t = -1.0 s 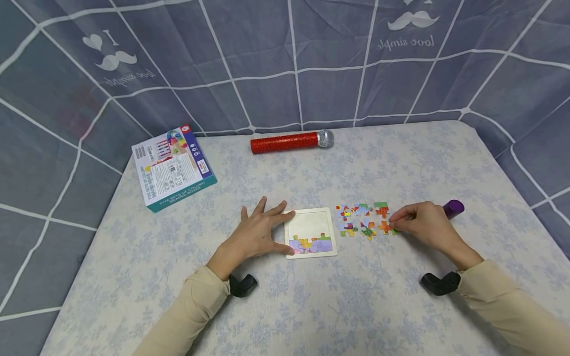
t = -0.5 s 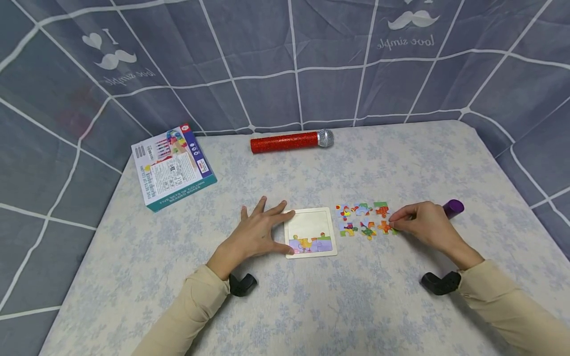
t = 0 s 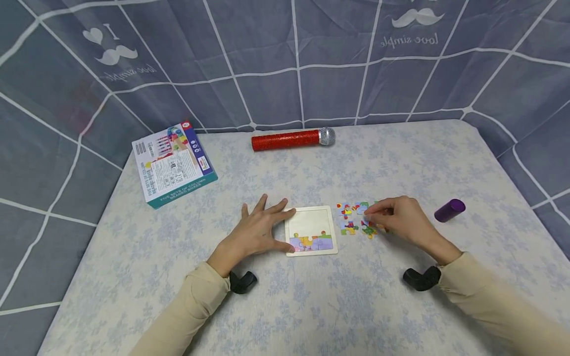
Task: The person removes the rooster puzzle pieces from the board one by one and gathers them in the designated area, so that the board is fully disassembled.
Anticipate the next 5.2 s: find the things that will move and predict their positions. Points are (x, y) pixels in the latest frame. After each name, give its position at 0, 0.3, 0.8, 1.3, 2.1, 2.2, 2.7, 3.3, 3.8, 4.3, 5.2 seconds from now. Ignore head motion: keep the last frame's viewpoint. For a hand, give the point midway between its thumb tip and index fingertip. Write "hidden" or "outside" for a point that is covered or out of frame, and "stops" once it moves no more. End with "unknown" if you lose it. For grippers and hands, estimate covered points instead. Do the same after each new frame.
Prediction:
lavender and pink puzzle piece: (296, 244) (296, 244) (296, 244) (296, 245) (300, 241) (304, 242) (338, 250) (354, 254) stops
right hand: (365, 218) (326, 228) (300, 242) (301, 244) (303, 238) (306, 239) (340, 245) (355, 248) (354, 248) (355, 247) (339, 239)

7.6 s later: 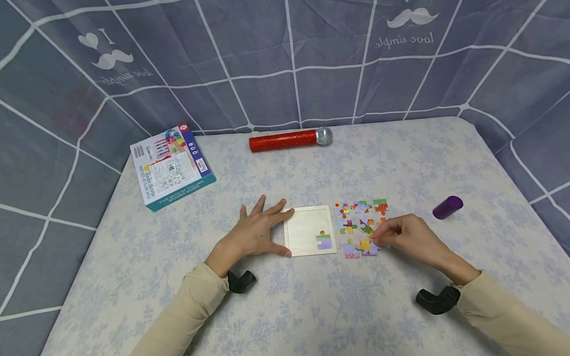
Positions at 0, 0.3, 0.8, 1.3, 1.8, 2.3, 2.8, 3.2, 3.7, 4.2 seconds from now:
green and lavender puzzle piece: (324, 241) (324, 241) (324, 241) (324, 241) (324, 241) (324, 241) (324, 242) (329, 241) (377, 245) hidden
right hand: (372, 241) (378, 243) (375, 244) (374, 244) (349, 236) (323, 234) (322, 236) (329, 235) (375, 235) unknown

